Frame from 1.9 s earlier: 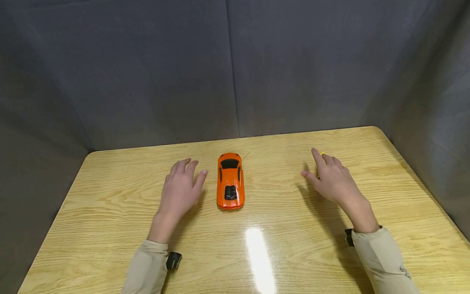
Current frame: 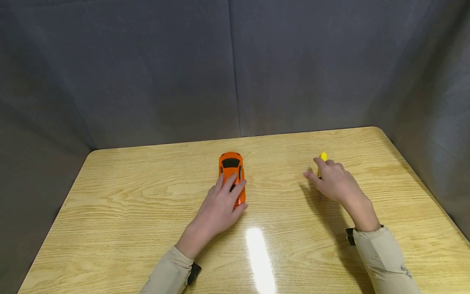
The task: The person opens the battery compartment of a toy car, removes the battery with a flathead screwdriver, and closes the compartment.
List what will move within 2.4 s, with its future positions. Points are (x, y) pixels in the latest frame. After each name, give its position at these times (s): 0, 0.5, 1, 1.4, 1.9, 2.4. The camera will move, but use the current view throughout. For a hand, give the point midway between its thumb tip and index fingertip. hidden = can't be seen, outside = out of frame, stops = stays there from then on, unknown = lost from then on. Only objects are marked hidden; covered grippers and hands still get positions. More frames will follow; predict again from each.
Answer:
black plastic battery cover: hidden hidden hidden hidden (227, 169) (239, 175)
left hand: (247, 190) (245, 192) (240, 196) (233, 175) (211, 161) (223, 167)

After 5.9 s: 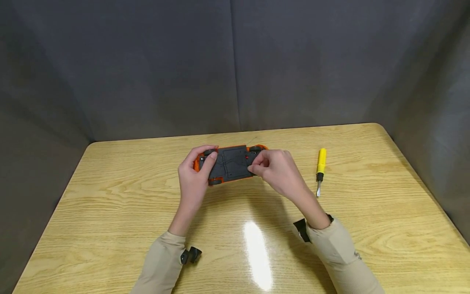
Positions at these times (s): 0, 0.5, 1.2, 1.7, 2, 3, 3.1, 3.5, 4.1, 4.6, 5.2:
black plastic battery cover: (235, 163) (236, 164) (238, 166) (237, 165) (239, 164) (246, 170) (247, 170) (245, 169) (244, 169) (245, 169) (257, 160)
left hand: (219, 150) (220, 151) (221, 151) (220, 151) (221, 151) (228, 155) (229, 155) (228, 155) (227, 155) (227, 155) (221, 154)
right hand: (252, 169) (252, 171) (253, 172) (254, 171) (252, 168) (244, 161) (243, 162) (244, 161) (247, 159) (248, 159) (260, 152)

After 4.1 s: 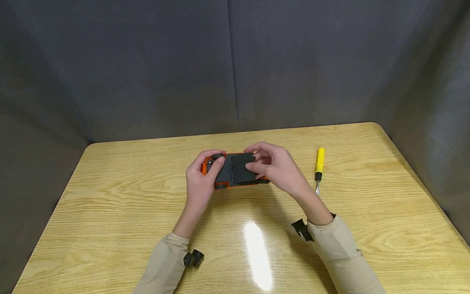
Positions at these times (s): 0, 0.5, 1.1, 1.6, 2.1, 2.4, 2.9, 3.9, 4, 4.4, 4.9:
black plastic battery cover: (243, 168) (244, 169) (256, 160) (268, 152) (282, 148) (284, 149) (283, 151) (284, 163) (284, 165) (284, 168) (284, 172)
right hand: (246, 159) (247, 159) (258, 152) (271, 143) (283, 138) (286, 138) (287, 142) (286, 153) (286, 155) (285, 158) (286, 163)

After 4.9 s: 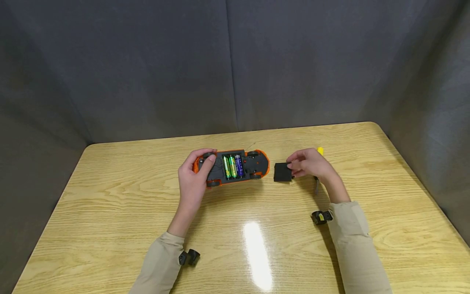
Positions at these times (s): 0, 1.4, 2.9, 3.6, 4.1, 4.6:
yellow-handled flathead screwdriver: (316, 178) (316, 178) (317, 163) (320, 165) (322, 155) (318, 135)
right hand: (285, 163) (313, 151) (315, 162) (315, 165) (319, 158) (321, 139)

